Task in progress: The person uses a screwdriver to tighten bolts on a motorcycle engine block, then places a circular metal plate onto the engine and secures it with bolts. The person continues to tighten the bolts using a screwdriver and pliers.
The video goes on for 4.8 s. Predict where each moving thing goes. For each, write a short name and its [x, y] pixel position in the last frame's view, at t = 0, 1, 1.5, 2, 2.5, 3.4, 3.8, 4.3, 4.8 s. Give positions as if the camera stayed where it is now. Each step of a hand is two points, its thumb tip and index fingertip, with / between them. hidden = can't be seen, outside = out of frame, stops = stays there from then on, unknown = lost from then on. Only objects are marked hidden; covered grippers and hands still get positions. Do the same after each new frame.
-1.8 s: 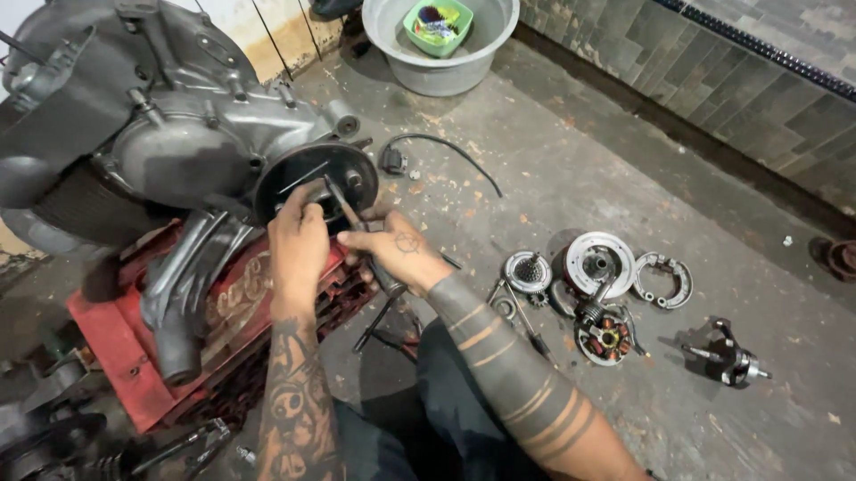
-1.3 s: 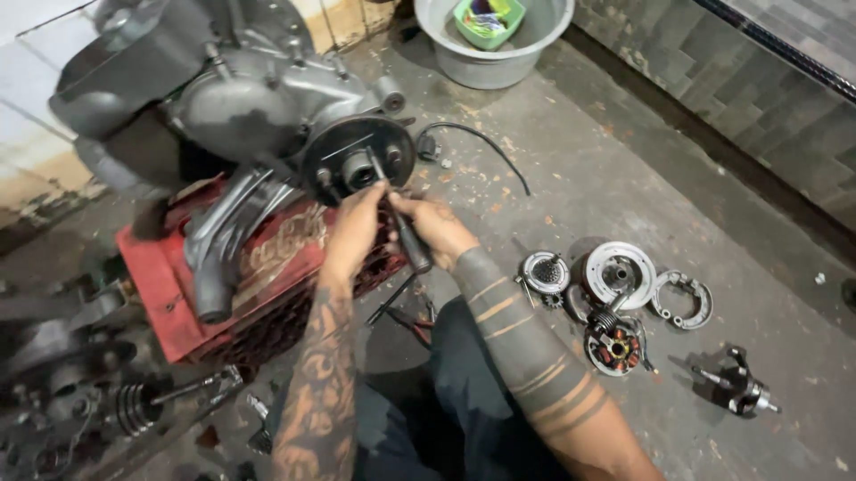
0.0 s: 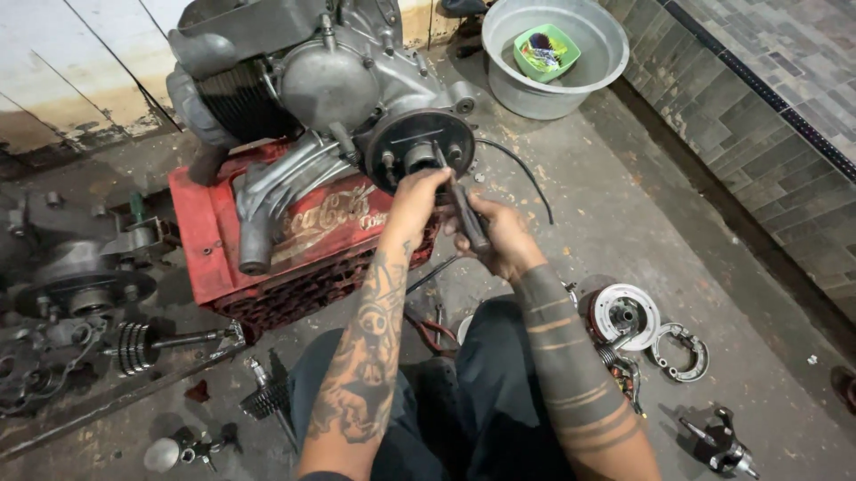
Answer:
left hand: [456, 172]/[450, 176] [454, 173]/[450, 184] [467, 169]/[460, 182] [471, 178]/[466, 184] [468, 181]/[461, 182] stops
right hand: [457, 217]/[468, 215] [457, 211]/[448, 210] [469, 190]/[464, 205] [470, 195]/[457, 202] [472, 190]/[459, 207] [463, 192]/[455, 211] [458, 198]/[458, 209] [455, 199]/[455, 209] [472, 191]/[468, 191]

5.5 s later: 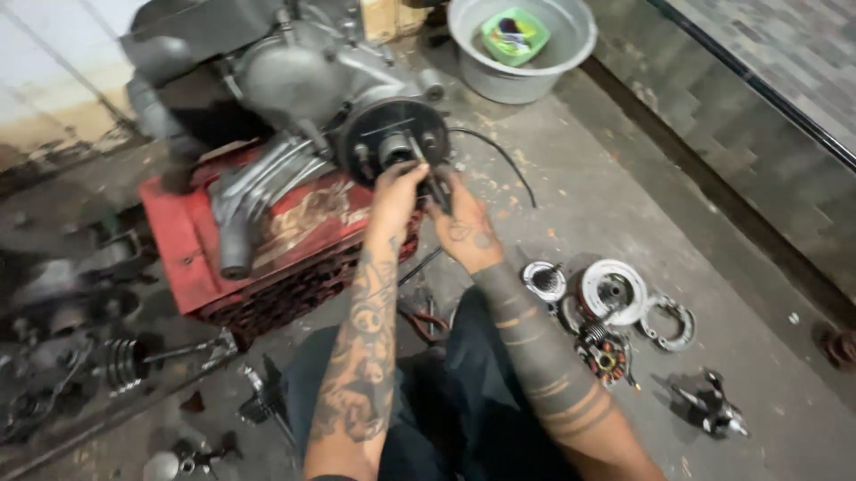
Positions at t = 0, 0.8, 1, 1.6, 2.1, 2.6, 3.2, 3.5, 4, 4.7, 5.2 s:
long screwdriver with dark handle: [431, 179] [435, 177] [440, 167] [448, 170] [461, 173] [412, 191] [347, 220] [350, 225] [349, 223] [357, 225] [366, 230]
small dark screw: hidden hidden hidden hidden hidden hidden [261, 166] [264, 170] [268, 177] [275, 183] [300, 192]
left hand: [423, 164]/[421, 162] [374, 180]/[375, 178] [322, 193]/[322, 190] [311, 218]/[316, 214] [303, 216]/[306, 217] [306, 175]/[304, 167] [267, 177]/[258, 162] [261, 181]/[256, 166] [268, 183]/[265, 169] [273, 185]/[271, 170] [297, 194]/[292, 173]
right hand: [428, 200]/[439, 170] [452, 174]/[429, 180] [463, 171]/[439, 179] [466, 178]/[453, 164] [480, 178]/[470, 163] [427, 202]/[417, 172] [371, 250]/[357, 208] [375, 252]/[362, 209] [377, 252]/[362, 211] [384, 254]/[369, 216] [394, 261]/[377, 229]

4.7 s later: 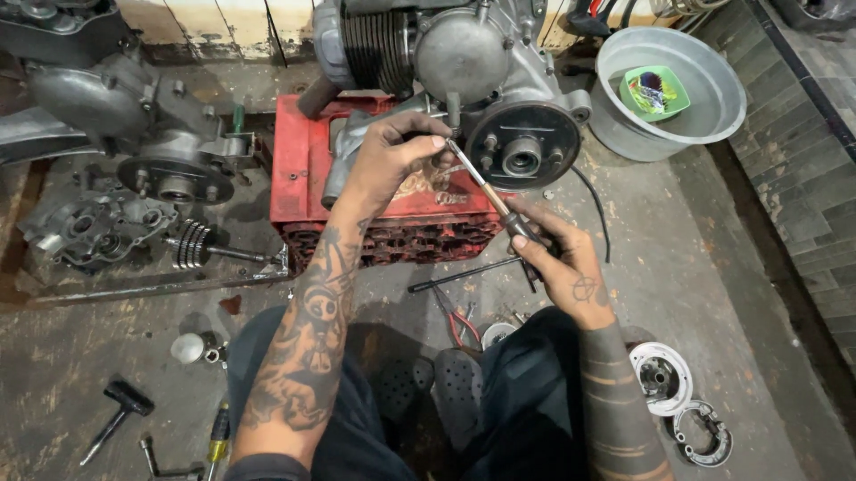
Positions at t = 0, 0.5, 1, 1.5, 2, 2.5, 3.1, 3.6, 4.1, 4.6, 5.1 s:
long screwdriver with dark handle: [499, 206] [504, 214] [494, 235] [517, 224] [517, 212] [518, 204] [518, 200] [514, 209] [505, 207] [500, 210] [497, 209]
small dark screw: [447, 140] [453, 157] [481, 172] [507, 171] [514, 159] [510, 154] [510, 151] hidden hidden hidden hidden
left hand: [447, 142]/[447, 129] [451, 158]/[454, 138] [478, 175]/[477, 166] [497, 193]/[504, 171] [491, 196]/[509, 163] [489, 193]/[508, 157] [496, 191]/[506, 153] [514, 192]/[519, 198] [522, 191]/[514, 192] [516, 192]/[504, 211] [507, 187]/[489, 185]
right hand: [514, 241]/[511, 202] [517, 251]/[514, 216] [489, 266]/[495, 233] [504, 243]/[515, 218] [503, 246]/[523, 216] [504, 238]/[519, 202] [506, 233]/[520, 201] [520, 218]/[519, 204] [504, 212]/[510, 217] [504, 206]/[491, 226] [498, 211]/[484, 223]

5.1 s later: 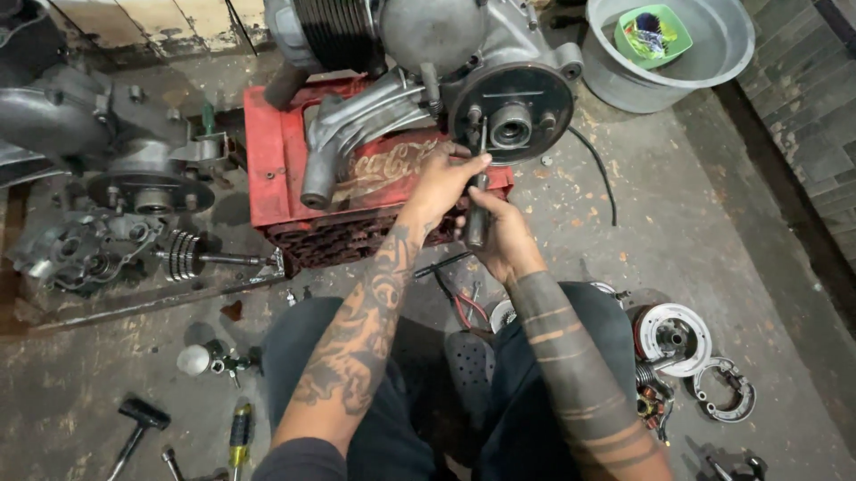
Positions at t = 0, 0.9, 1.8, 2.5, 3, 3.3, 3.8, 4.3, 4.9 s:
left hand: [487, 158]/[470, 158] [494, 152]/[490, 154] [492, 153]/[488, 155] [506, 159]/[510, 169] [498, 158]/[505, 161] [503, 158]/[508, 161] [496, 154]/[494, 161] [483, 151]/[485, 157] [486, 148]/[484, 153]
right hand: [479, 185]/[466, 200] [511, 172]/[479, 188] [500, 175]/[480, 193] [502, 188]/[496, 200] [505, 189]/[496, 198] [506, 186]/[496, 194] [495, 183]/[481, 196] [508, 181]/[482, 191] [499, 177]/[477, 191]

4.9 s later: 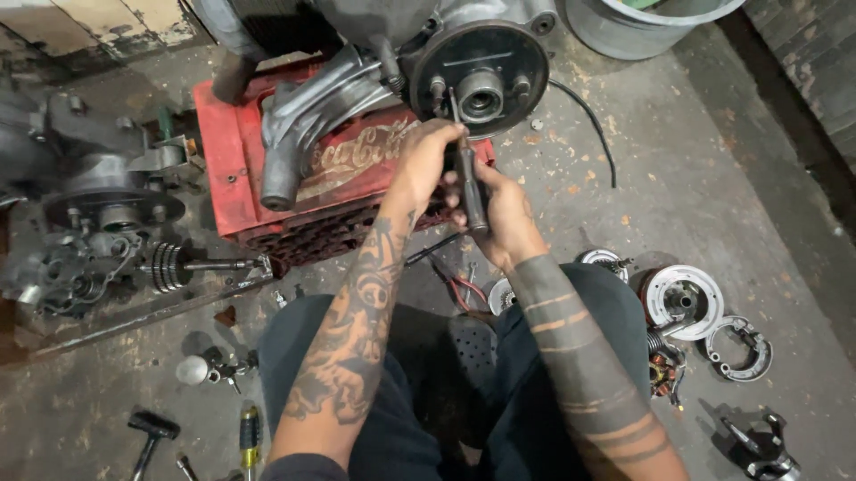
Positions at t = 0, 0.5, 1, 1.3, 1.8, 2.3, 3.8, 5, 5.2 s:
long screwdriver with dark handle: [465, 160] [470, 166] [469, 166] [470, 158] [468, 163] [466, 165] [603, 151] [503, 217] [505, 220]
left hand: [463, 125]/[462, 130] [470, 135]/[472, 136] [470, 134]/[467, 129] [465, 130]/[465, 131] [463, 130]/[465, 130] [469, 128]/[463, 126] [383, 162]/[384, 144] [484, 135]/[486, 130] [487, 138]/[488, 134]
right hand: [477, 157]/[455, 174] [480, 154]/[460, 178] [476, 158]/[459, 180] [486, 149]/[466, 168] [472, 169]/[476, 172] [468, 168]/[469, 162] [618, 175]/[604, 154] [494, 268]/[507, 223] [498, 266]/[510, 223]

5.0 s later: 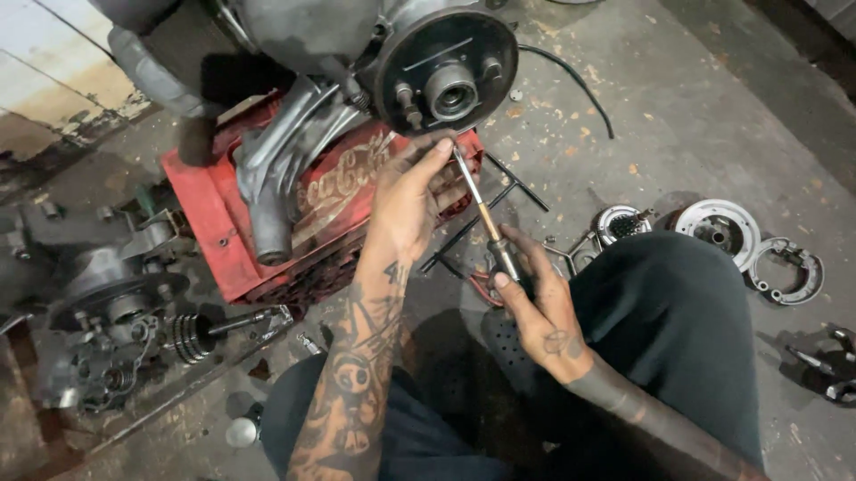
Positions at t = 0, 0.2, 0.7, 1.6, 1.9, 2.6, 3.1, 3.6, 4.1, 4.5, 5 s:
long screwdriver with dark handle: [490, 224] [493, 225] [503, 220] [483, 209] [474, 194] [487, 191] [486, 191] [490, 189] [455, 196] [461, 200] [467, 192]
small dark screw: [452, 143] [454, 144] [462, 148] [448, 154] [445, 134] [442, 128] [446, 127] hidden hidden hidden hidden
left hand: [446, 143]/[449, 135] [451, 145]/[452, 137] [461, 148]/[461, 144] [443, 155]/[439, 154] [444, 168]/[434, 142] [442, 173]/[430, 134] [437, 173]/[439, 134] [431, 175]/[441, 143] [455, 175]/[451, 183] [468, 175]/[457, 191] [470, 171]/[462, 177]
right hand: [495, 280]/[496, 228] [499, 277]/[499, 227] [508, 271]/[511, 224] [486, 255]/[490, 216] [474, 237]/[477, 206] [481, 239]/[497, 185] [481, 239]/[497, 185] [488, 231]/[490, 189] [466, 207]/[445, 218] [466, 211]/[459, 218] [484, 197]/[475, 204]

